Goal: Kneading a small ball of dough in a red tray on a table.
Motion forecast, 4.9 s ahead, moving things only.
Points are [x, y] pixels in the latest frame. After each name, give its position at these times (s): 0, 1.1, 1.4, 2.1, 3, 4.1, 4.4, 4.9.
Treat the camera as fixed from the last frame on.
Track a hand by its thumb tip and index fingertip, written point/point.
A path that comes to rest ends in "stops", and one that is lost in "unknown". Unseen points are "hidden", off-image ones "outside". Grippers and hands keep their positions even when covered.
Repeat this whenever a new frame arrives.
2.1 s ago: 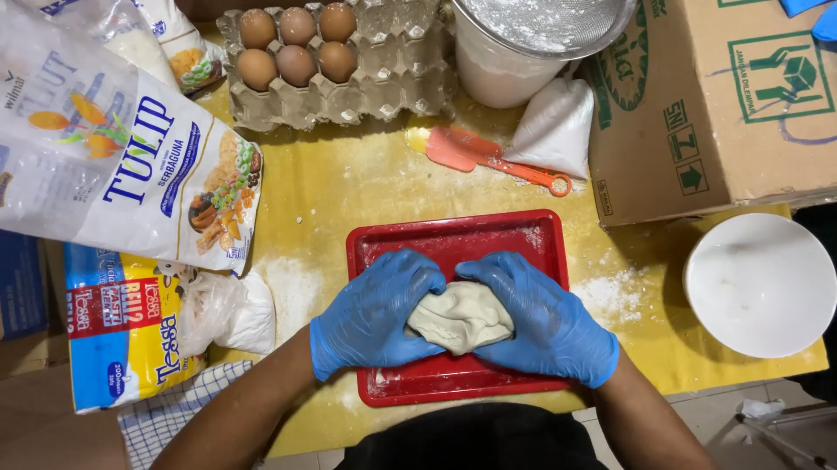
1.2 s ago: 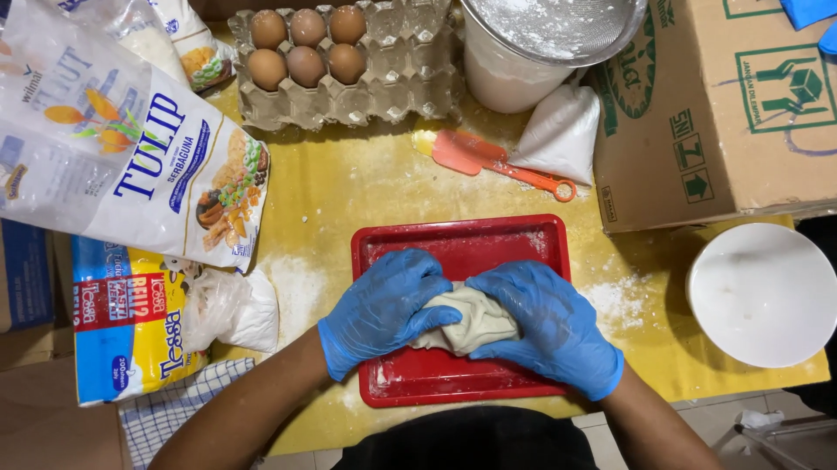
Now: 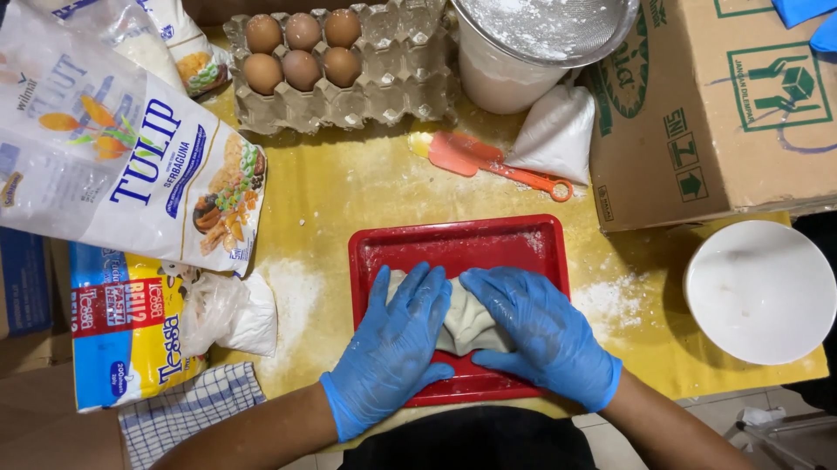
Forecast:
ball of pale dough: [459, 315] [467, 317] [467, 315] [473, 324] [520, 422] [483, 341] [479, 342] [473, 330]
left hand: [454, 373]/[448, 285] [459, 342]/[456, 270] [463, 372]/[459, 282] [455, 355]/[453, 298] outside/[518, 388] [490, 401]/[491, 325] [487, 392]/[480, 342] [465, 356]/[448, 326]
right hand: [469, 352]/[470, 283] [484, 325]/[487, 266] [480, 383]/[488, 286] [499, 352]/[482, 290] [574, 309]/[558, 288] [477, 347]/[475, 299] [479, 352]/[479, 321] [469, 374]/[477, 314]

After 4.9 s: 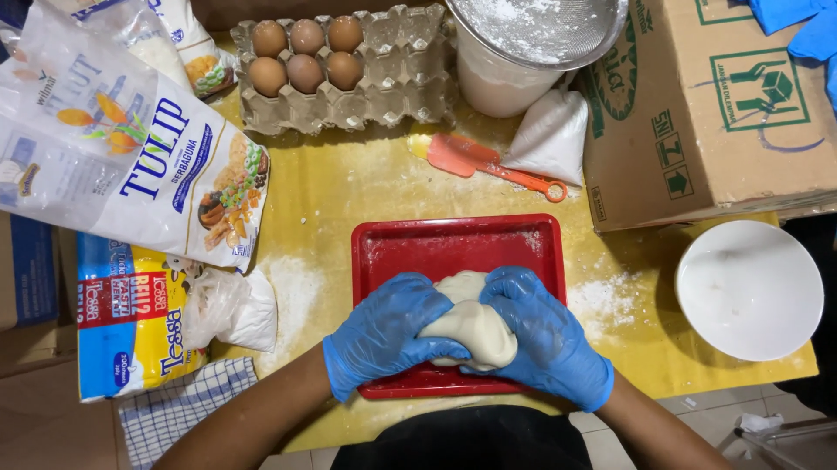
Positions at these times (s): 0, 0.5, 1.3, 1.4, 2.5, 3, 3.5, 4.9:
left hand: [461, 348]/[445, 320] [461, 329]/[454, 280] [469, 388]/[461, 288] [463, 389]/[450, 285] [456, 357]/[444, 281] [463, 323]/[449, 293] [475, 375]/[456, 286] [486, 358]/[451, 271]
right hand: [465, 367]/[474, 308] [474, 342]/[480, 265] [474, 381]/[462, 302] [473, 375]/[463, 297] [455, 359]/[465, 263] [461, 347]/[457, 274] [465, 369]/[466, 295] [453, 354]/[461, 274]

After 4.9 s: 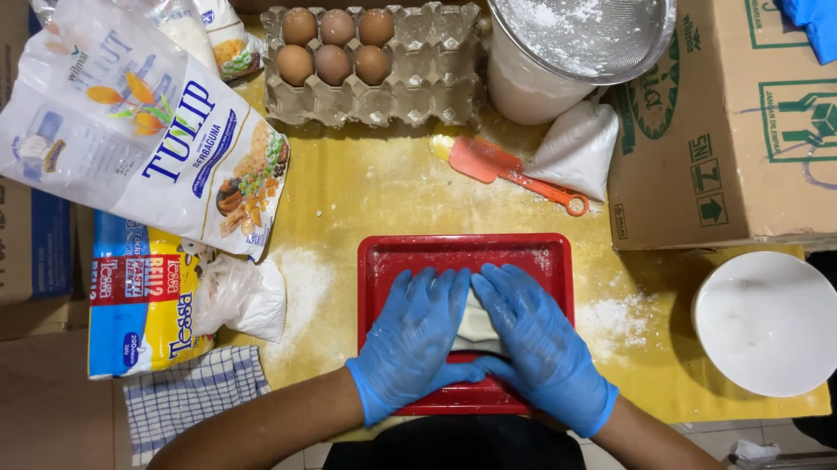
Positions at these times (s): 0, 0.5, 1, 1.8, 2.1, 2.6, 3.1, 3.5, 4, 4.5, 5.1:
ball of pale dough: [475, 320] [497, 343] [531, 423] [468, 324] [467, 321] [465, 325] [463, 330] [467, 335] [469, 324] stops
left hand: [495, 369]/[467, 278] [487, 400]/[481, 312] [522, 456]/[527, 366] [459, 393]/[453, 283] [463, 355]/[460, 296] [446, 320]/[442, 329] [460, 408]/[439, 334] [486, 397]/[470, 306] [482, 351]/[446, 315] [473, 347]/[461, 300] [476, 370]/[460, 285]
right hand: [462, 363]/[478, 284] [525, 393]/[506, 304] [577, 355]/[496, 309] [451, 353]/[477, 303] [468, 347]/[476, 296] [476, 331]/[474, 326] [468, 382]/[477, 333] [466, 398]/[489, 278] [450, 362]/[472, 307] [458, 369]/[466, 301] [465, 363]/[461, 285]

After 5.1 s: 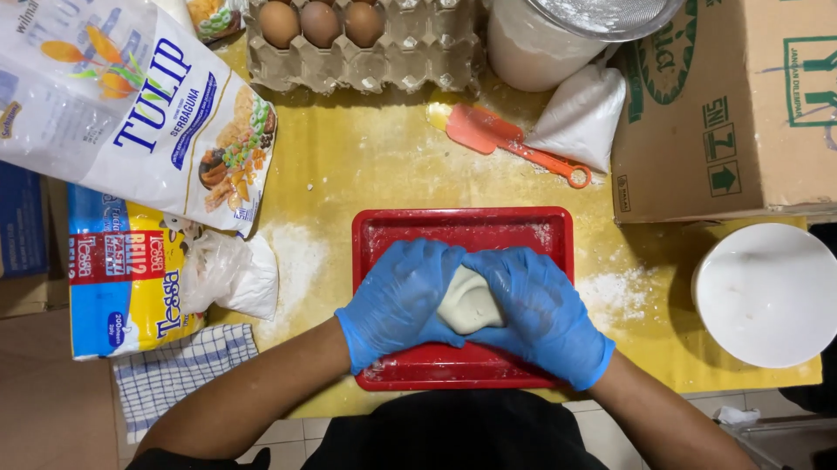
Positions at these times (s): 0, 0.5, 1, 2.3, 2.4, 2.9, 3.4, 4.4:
ball of pale dough: [468, 300] [489, 352] [513, 402] [469, 305] [468, 308] stops
left hand: [474, 347]/[458, 261] [479, 425]/[453, 344] outside/[509, 342] [444, 296]/[447, 304] [437, 296]/[441, 308] [460, 383]/[433, 308] [479, 345]/[456, 252] [479, 326]/[468, 266]
right hand: [463, 340]/[459, 261] [544, 363]/[493, 280] [590, 336]/[490, 287] [479, 323]/[473, 295] [477, 328]/[475, 300] [475, 349]/[490, 305] [456, 372]/[480, 246] [469, 351]/[470, 282]

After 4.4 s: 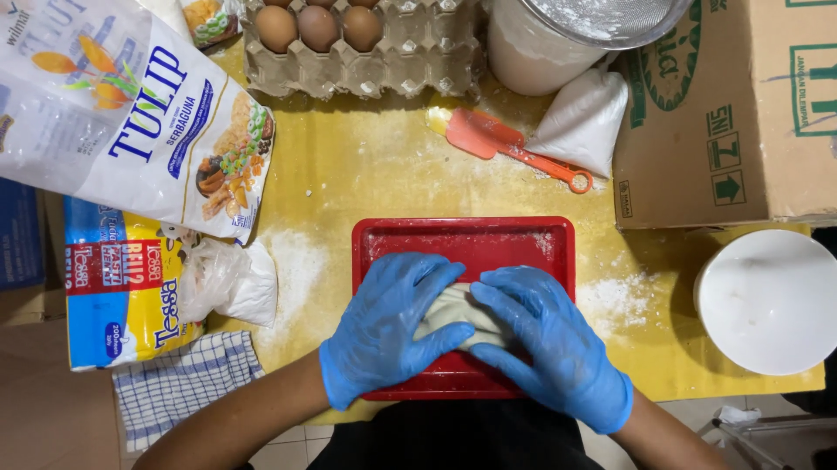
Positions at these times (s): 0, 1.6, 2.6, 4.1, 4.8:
ball of pale dough: [462, 316] [534, 413] [467, 308] [465, 314] [473, 313]
left hand: [478, 335]/[467, 274] [538, 466]/[536, 378] [468, 352]/[460, 284] [458, 382]/[443, 275] [474, 312]/[452, 291]
right hand: [469, 359]/[469, 290] [596, 341]/[548, 290] [463, 336]/[476, 281] [466, 381]/[493, 257] [467, 346]/[466, 291]

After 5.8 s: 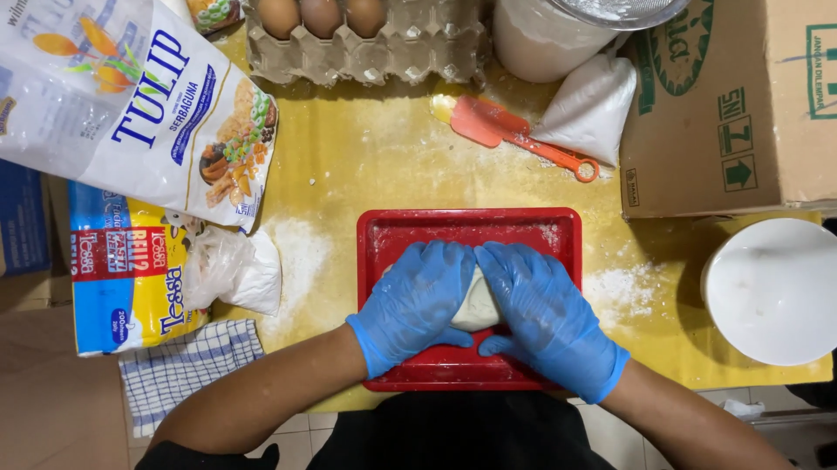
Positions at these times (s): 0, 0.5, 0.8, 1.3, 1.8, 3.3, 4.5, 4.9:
ball of pale dough: [473, 299] [489, 307] [512, 372] [515, 370] [467, 317] [472, 308] [474, 302] [471, 296]
left hand: [483, 337]/[459, 276] [482, 349]/[469, 288] [507, 455]/[470, 368] [500, 383]/[484, 315] [466, 375]/[466, 255] [453, 362]/[431, 310] [475, 305]/[461, 275] [490, 371]/[474, 270]
right hand: [477, 345]/[474, 256] [496, 352]/[490, 274] [550, 307]/[493, 261] [567, 289]/[488, 280] [467, 341]/[474, 281] [497, 331]/[499, 304] [468, 321]/[478, 269] [481, 358]/[479, 273]

